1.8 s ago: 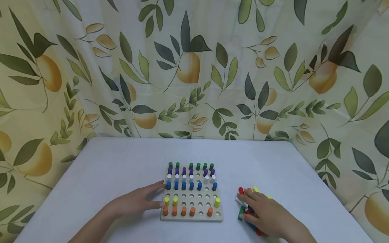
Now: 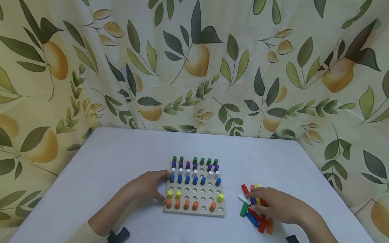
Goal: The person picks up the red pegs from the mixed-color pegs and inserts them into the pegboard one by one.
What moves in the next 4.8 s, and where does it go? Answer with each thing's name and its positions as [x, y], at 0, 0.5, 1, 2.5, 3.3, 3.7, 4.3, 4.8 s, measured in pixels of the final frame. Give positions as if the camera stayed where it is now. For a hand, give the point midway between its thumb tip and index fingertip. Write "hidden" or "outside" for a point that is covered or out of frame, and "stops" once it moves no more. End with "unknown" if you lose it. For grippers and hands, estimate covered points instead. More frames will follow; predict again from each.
red peg: hidden [273, 207] [275, 206] [276, 204] [271, 201] [268, 200] [265, 200] [265, 198]
right hand: [254, 204] [266, 198] [282, 204] [282, 207] [277, 201] [274, 202] [271, 200] [271, 203]

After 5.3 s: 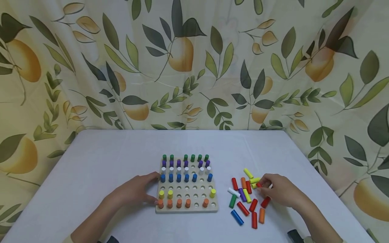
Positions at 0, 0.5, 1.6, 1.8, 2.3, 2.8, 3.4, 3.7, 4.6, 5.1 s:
red peg: [259, 185] [255, 175] [234, 171] [227, 171] [213, 171] [199, 173] [190, 174] [186, 175] [175, 177] [171, 177]
right hand: [265, 188] [260, 178] [238, 172] [232, 172] [218, 172] [205, 173] [196, 175] [192, 176] [180, 178] [177, 178]

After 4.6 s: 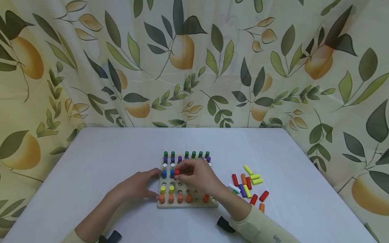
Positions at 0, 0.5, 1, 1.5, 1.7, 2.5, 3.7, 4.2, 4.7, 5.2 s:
red peg: [177, 173] [172, 174] [171, 174] [170, 174] [170, 175] [167, 178] [166, 180] stops
right hand: [182, 174] [178, 175] [177, 176] [176, 176] [175, 176] [173, 179] [172, 182] stops

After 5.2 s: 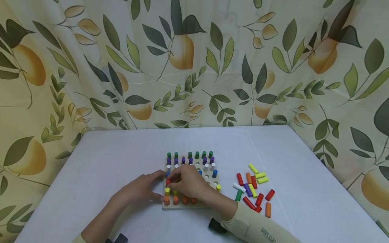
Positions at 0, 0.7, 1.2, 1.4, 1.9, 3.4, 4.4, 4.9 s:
right hand: [175, 184] [175, 183] [175, 184] [175, 183] [176, 183] [204, 174] [224, 170] [242, 171]

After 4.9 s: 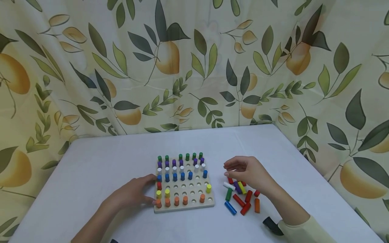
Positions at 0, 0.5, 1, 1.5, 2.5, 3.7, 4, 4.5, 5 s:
red peg: [257, 193] [257, 193] [257, 193] [259, 191] [259, 190] [264, 182] stops
right hand: [231, 169] [248, 174] [263, 180] [266, 187] [265, 188] [268, 181] stops

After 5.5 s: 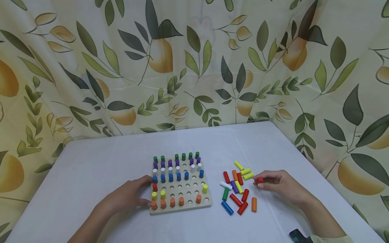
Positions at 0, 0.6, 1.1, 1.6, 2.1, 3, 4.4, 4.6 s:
red peg: [259, 181] [258, 180] [257, 179] [253, 175] [244, 170] [225, 166] [211, 172] [209, 172]
right hand: [262, 182] [261, 178] [262, 177] [257, 173] [249, 168] [230, 164] [217, 170] [215, 169]

